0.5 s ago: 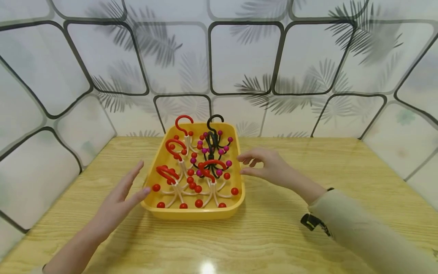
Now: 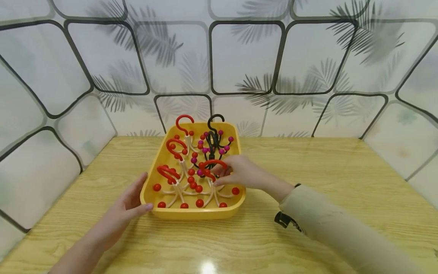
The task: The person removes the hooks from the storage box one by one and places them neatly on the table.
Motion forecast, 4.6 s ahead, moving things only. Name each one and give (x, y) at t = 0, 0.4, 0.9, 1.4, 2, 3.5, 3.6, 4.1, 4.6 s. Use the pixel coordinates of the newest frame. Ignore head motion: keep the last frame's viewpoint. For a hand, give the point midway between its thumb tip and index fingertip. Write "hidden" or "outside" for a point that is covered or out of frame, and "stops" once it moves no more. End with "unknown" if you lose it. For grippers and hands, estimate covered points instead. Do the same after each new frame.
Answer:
red and cream multi-prong hook: (213, 184) (214, 184) (213, 175) (233, 141) (257, 129) (254, 141) stops
right hand: (213, 180) (212, 184) (212, 175) (233, 136) (257, 124) (257, 136) (258, 139) (236, 143) (213, 149)

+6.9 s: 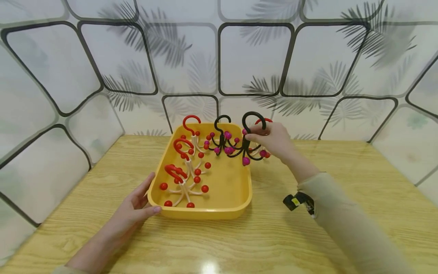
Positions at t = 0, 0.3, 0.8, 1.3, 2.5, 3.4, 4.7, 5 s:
black multi-prong hook with pink tips: (246, 141) (267, 136) (293, 136) (299, 142) stops
right hand: (247, 135) (267, 128) (292, 128) (297, 135) (297, 138) (265, 118) (221, 132) (220, 133)

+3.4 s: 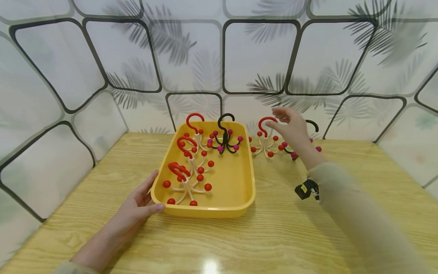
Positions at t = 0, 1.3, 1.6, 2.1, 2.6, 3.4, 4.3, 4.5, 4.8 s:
black multi-prong hook with pink tips: (226, 135) (226, 135) (225, 137) (224, 141) (227, 135) (268, 145) (270, 160) stops
right hand: (269, 116) (224, 131) (224, 132) (223, 135) (227, 129) (269, 138) (270, 153) stops

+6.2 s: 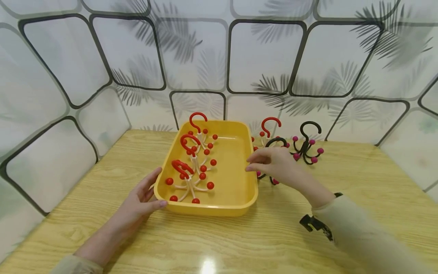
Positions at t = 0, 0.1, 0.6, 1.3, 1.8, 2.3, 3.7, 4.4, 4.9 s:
red and cream multi-prong hook: (188, 181) (188, 181) (188, 181) (188, 181) (190, 184) (194, 180) (202, 174) (235, 161) (286, 160)
right hand: (247, 167) (237, 168) (202, 172) (190, 181) (190, 182) (196, 178) (204, 171) (237, 158) (288, 155)

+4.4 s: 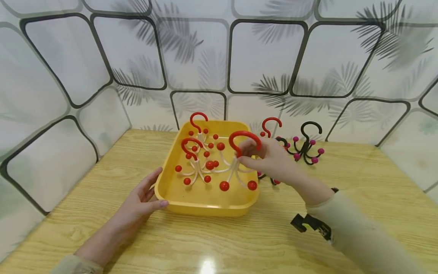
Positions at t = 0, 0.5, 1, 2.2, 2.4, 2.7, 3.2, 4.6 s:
red and cream multi-prong hook: (235, 161) (287, 160) (317, 159) (318, 169) stops
right hand: (237, 158) (289, 155) (319, 155) (318, 165) (317, 166) (318, 166) (320, 161) (214, 151)

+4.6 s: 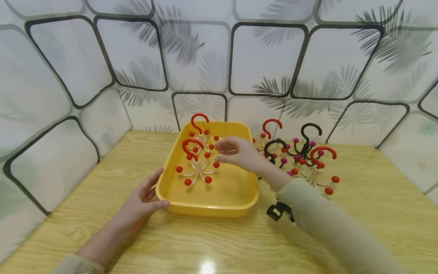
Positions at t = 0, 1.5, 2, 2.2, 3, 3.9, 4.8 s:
red and cream multi-prong hook: (197, 164) (200, 172) (217, 162) (237, 157) (286, 180) (279, 196) (279, 196)
right hand: (215, 152) (200, 170) (218, 158) (238, 154) (287, 176) (281, 192) (280, 193)

